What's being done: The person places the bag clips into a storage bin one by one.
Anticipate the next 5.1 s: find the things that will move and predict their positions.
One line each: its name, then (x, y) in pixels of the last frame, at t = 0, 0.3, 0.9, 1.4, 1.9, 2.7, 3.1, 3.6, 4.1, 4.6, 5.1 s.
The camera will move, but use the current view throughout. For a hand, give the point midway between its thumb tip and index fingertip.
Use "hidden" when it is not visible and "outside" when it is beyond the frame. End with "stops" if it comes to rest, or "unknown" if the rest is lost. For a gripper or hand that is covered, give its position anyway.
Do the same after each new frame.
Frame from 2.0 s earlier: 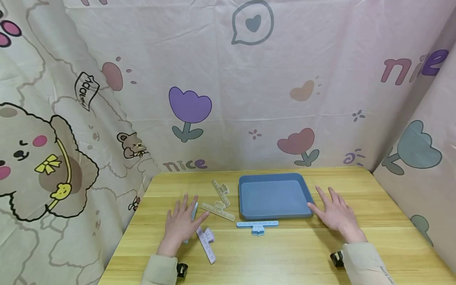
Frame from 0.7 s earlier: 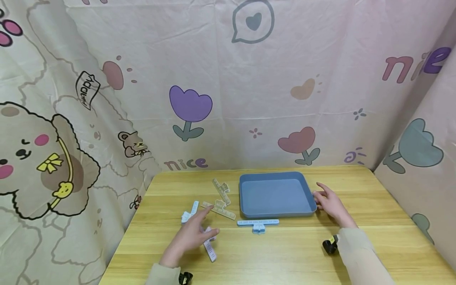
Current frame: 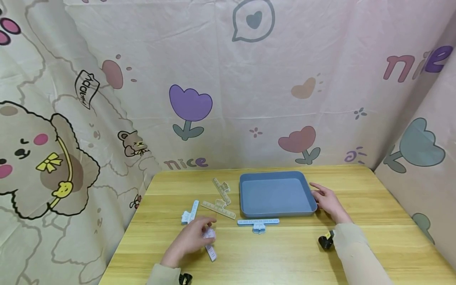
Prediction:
purple bag clip: (209, 245) (208, 244) (218, 241) (224, 241) (226, 234) (233, 221) (241, 209) (249, 200) (257, 199) (262, 199) (270, 199)
left hand: (211, 232) (207, 230) (215, 229) (219, 234) (218, 230) (222, 217) (230, 205) (238, 198) (246, 196) (251, 196) (259, 197)
right hand: (309, 188) (309, 189) (309, 190) (308, 190) (308, 192) (306, 194) stops

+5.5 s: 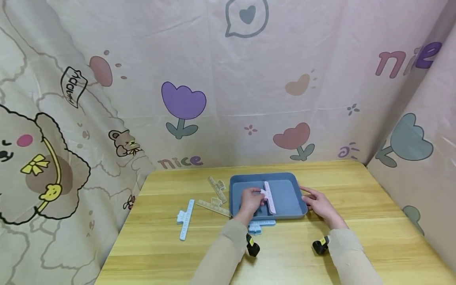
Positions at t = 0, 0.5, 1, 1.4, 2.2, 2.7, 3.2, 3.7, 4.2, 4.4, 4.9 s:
purple bag clip: (269, 197) (278, 199) stops
left hand: (260, 194) (270, 197) (261, 195) (254, 197) (216, 205) (188, 208) (172, 213) (172, 217) (175, 218) stops

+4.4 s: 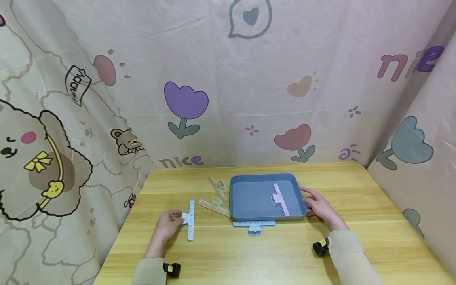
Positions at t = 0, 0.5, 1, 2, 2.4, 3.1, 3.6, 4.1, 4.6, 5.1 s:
light blue bag clip: (190, 220) (191, 220) (191, 219) (206, 212) (214, 208) (243, 196) (256, 193) (261, 197) (264, 198) (269, 199)
left hand: (176, 219) (176, 218) (177, 218) (193, 210) (200, 206) (232, 193) (246, 190) (252, 194) (253, 197) (260, 201)

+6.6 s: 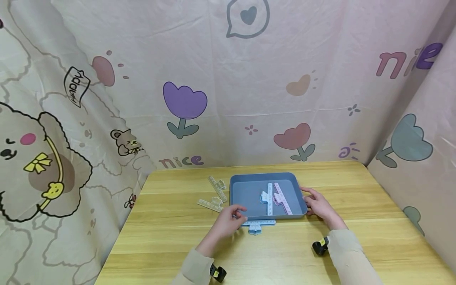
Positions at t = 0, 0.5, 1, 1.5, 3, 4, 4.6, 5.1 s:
light blue bag clip: (254, 224) (254, 224) (254, 224) (256, 225) (261, 231) (252, 222) (253, 223) (251, 213)
left hand: (243, 217) (244, 227) (250, 234) (250, 232) (253, 235) (241, 225) (240, 221) (238, 211)

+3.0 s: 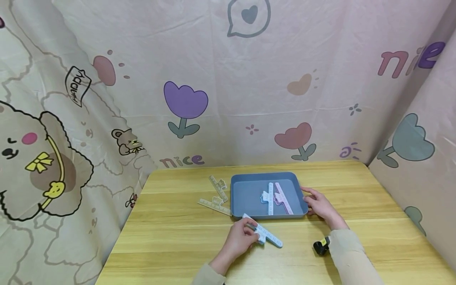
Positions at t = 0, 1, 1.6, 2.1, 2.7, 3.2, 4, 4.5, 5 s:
light blue bag clip: (261, 231) (253, 221) (253, 223) (252, 213) (253, 199) (252, 200) (255, 203) stops
left hand: (254, 235) (242, 225) (241, 221) (239, 211) (240, 194) (241, 195) (244, 201) stops

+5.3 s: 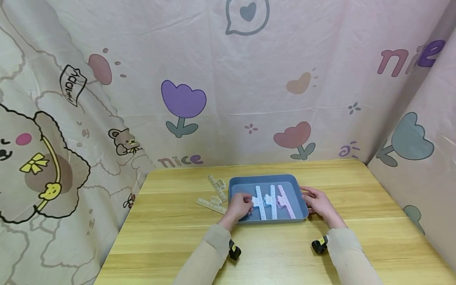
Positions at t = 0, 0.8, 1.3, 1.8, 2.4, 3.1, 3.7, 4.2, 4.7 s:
clear bag clip: (213, 205) (213, 205) (213, 205) (213, 205) (213, 205) (215, 209) (214, 213) (213, 218) (211, 213)
left hand: (249, 202) (253, 203) (248, 199) (231, 198) (213, 199) (207, 200) (204, 206) (204, 212) (199, 211)

